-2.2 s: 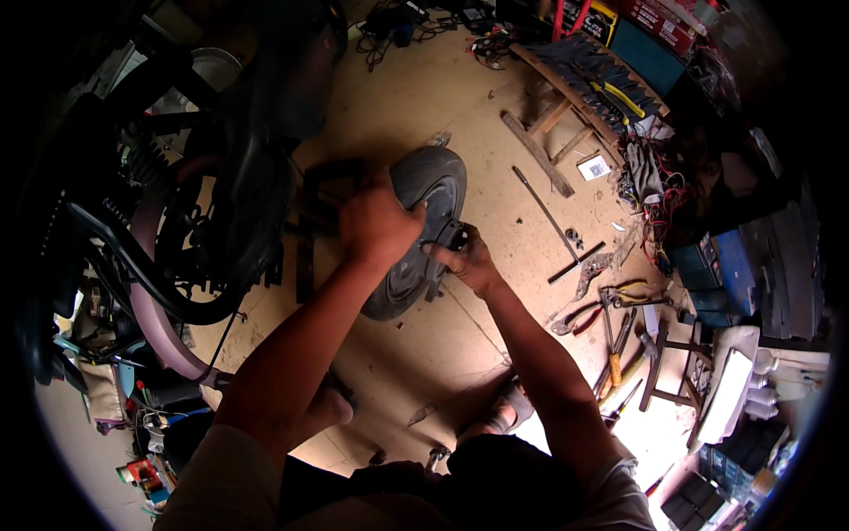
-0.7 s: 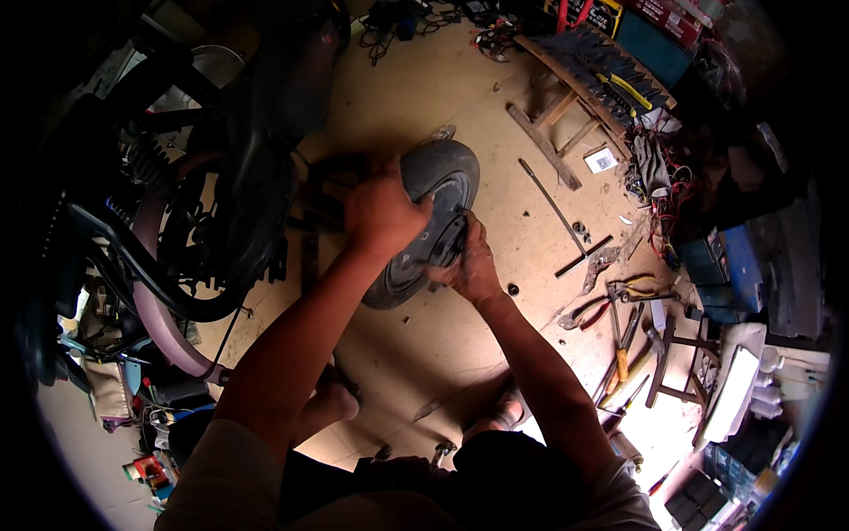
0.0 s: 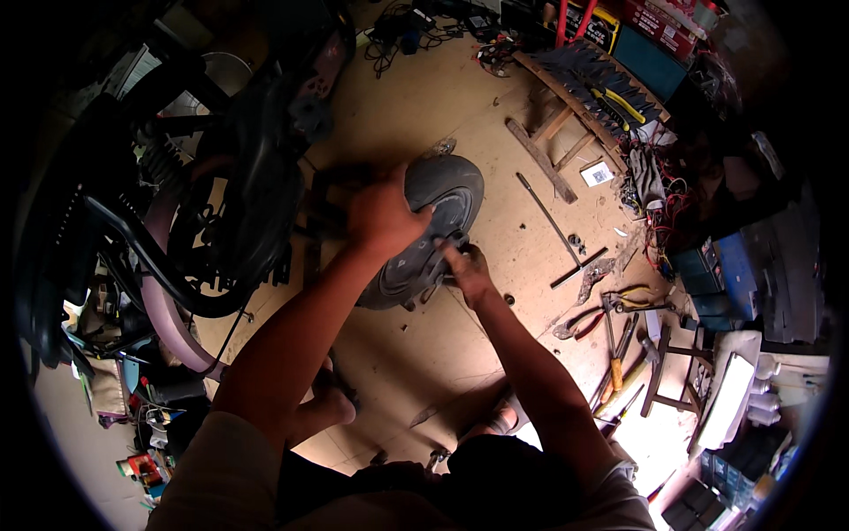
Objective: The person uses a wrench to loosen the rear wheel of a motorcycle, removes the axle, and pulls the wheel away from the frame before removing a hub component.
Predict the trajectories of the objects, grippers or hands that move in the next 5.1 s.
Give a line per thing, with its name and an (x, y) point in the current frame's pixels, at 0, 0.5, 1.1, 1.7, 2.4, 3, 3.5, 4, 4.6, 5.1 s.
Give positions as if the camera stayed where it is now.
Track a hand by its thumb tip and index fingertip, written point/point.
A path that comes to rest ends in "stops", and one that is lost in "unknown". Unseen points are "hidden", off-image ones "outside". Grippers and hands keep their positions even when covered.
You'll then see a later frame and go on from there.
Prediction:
motorcycle wheel with black tire: (419, 231) (416, 232) (410, 232) (421, 228) (422, 230) (425, 214) (425, 214) (431, 204) (420, 207) (417, 209)
round drum brake plate: (448, 260) (445, 253) (434, 256) (449, 255) (447, 257) (454, 238) (453, 230) (461, 215) (447, 207) (447, 211)
metal T-handle socket wrench: (557, 231) (557, 231) (557, 231) (561, 232) (559, 218) (533, 300) (540, 301) (511, 276) (521, 289) (491, 300)
left hand: (425, 209)/(401, 169) (420, 208)/(394, 168) (417, 199)/(395, 164) (421, 204)/(399, 168) (420, 204)/(397, 170) (435, 172)/(412, 144) (402, 218)/(380, 167) (429, 240)/(423, 186) (427, 224)/(405, 188) (426, 236)/(404, 192)
right hand: (433, 246)/(449, 241) (425, 259)/(460, 231) (424, 249)/(447, 230) (575, 271)/(591, 271) (554, 227)/(561, 211) (533, 251)/(516, 253) (547, 281)/(543, 266) (500, 265)/(504, 248) (511, 275)/(510, 261) (470, 288)/(462, 277)

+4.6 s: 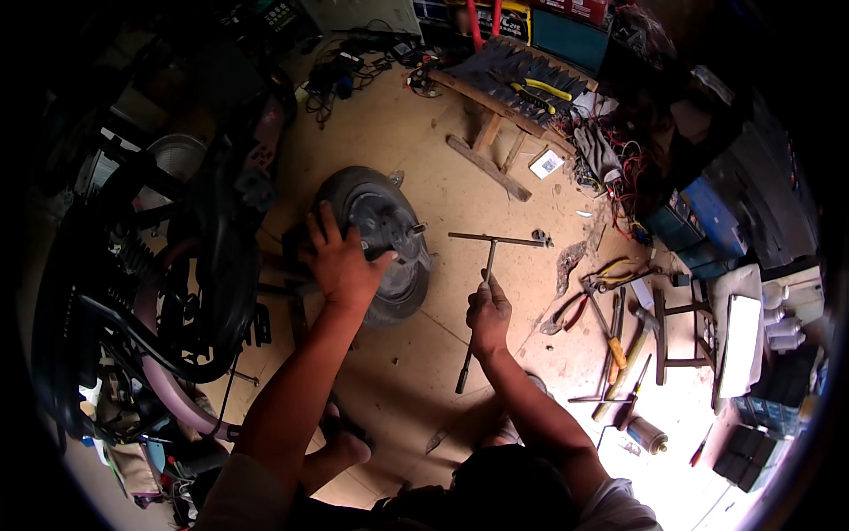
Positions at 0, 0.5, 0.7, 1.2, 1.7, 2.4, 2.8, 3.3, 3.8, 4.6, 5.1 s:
round drum brake plate: (398, 239) (399, 242) (394, 242) (397, 239) (397, 234) (398, 231) (405, 221) (403, 217) (397, 218) stops
metal T-handle socket wrench: (482, 300) (451, 318) (441, 334) (449, 324) (472, 337) (484, 329) (476, 329) (481, 319) (504, 312) (497, 318) (529, 302)
left hand: (384, 259)/(354, 231) (385, 271)/(354, 235) (384, 288)/(358, 246) (384, 283)/(369, 259) (385, 253)/(376, 238) (389, 251)/(378, 236) (406, 238)/(395, 230) (399, 230)/(387, 221) (395, 230)/(384, 221) (395, 225)/(384, 219) (389, 238)/(374, 244)
right hand: (478, 287)/(477, 273) (441, 309)/(432, 301) (425, 320)/(414, 313) (445, 316)/(434, 311) (479, 348)/(474, 323) (487, 335)/(482, 318) (483, 337)/(477, 315) (487, 328)/(485, 311) (501, 325)/(499, 303) (490, 321)/(487, 301) (533, 310)/(535, 301)

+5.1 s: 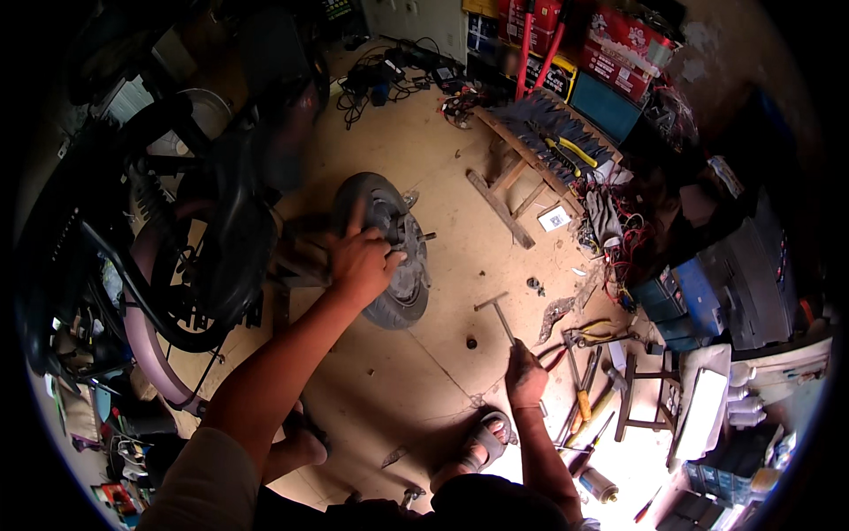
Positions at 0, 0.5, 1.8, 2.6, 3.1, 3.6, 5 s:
motorcycle wheel with black tire: (379, 250) (383, 255) (404, 273) stops
round drum brake plate: (411, 243) (416, 252) (433, 289) (431, 285) (430, 287) (425, 294) (426, 294)
metal T-handle socket wrench: (513, 342) (528, 356) stops
left hand: (400, 256)/(383, 258) (399, 275)/(388, 254) (391, 288)/(364, 242) (391, 281)/(368, 238) (391, 279)/(369, 235) (392, 278)/(369, 234) (385, 279)/(364, 234)
right hand: (515, 351)/(519, 343) (489, 298)/(507, 287) (406, 313)/(451, 258) (409, 304)/(438, 258) (410, 305)/(445, 258) (418, 291)/(440, 269) (414, 311)/(446, 264)

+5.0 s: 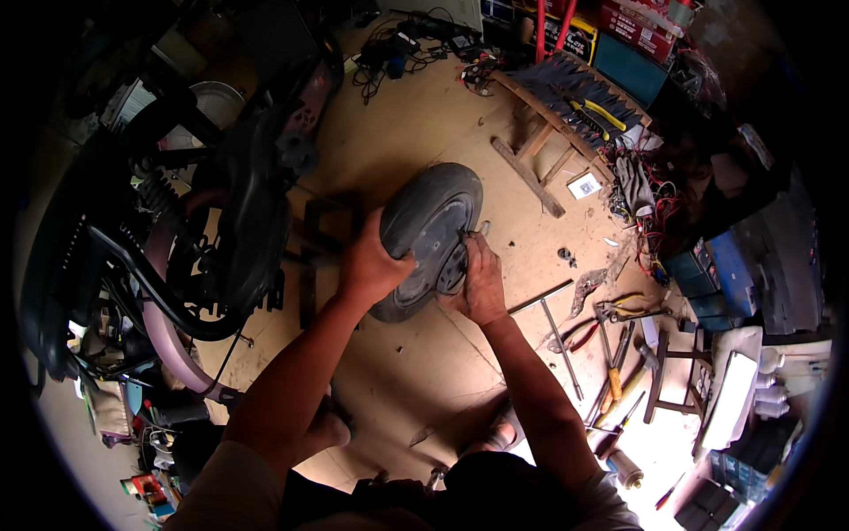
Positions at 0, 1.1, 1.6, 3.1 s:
round drum brake plate: (454, 267) (458, 270) (460, 263) (547, 360)
left hand: (409, 252)/(386, 207) (407, 250)/(384, 204) (426, 235)/(400, 182) (407, 257)/(376, 211)
right hand: (442, 285)/(474, 234) (460, 246)/(453, 255) (444, 259)/(469, 242) (603, 361)/(547, 331)

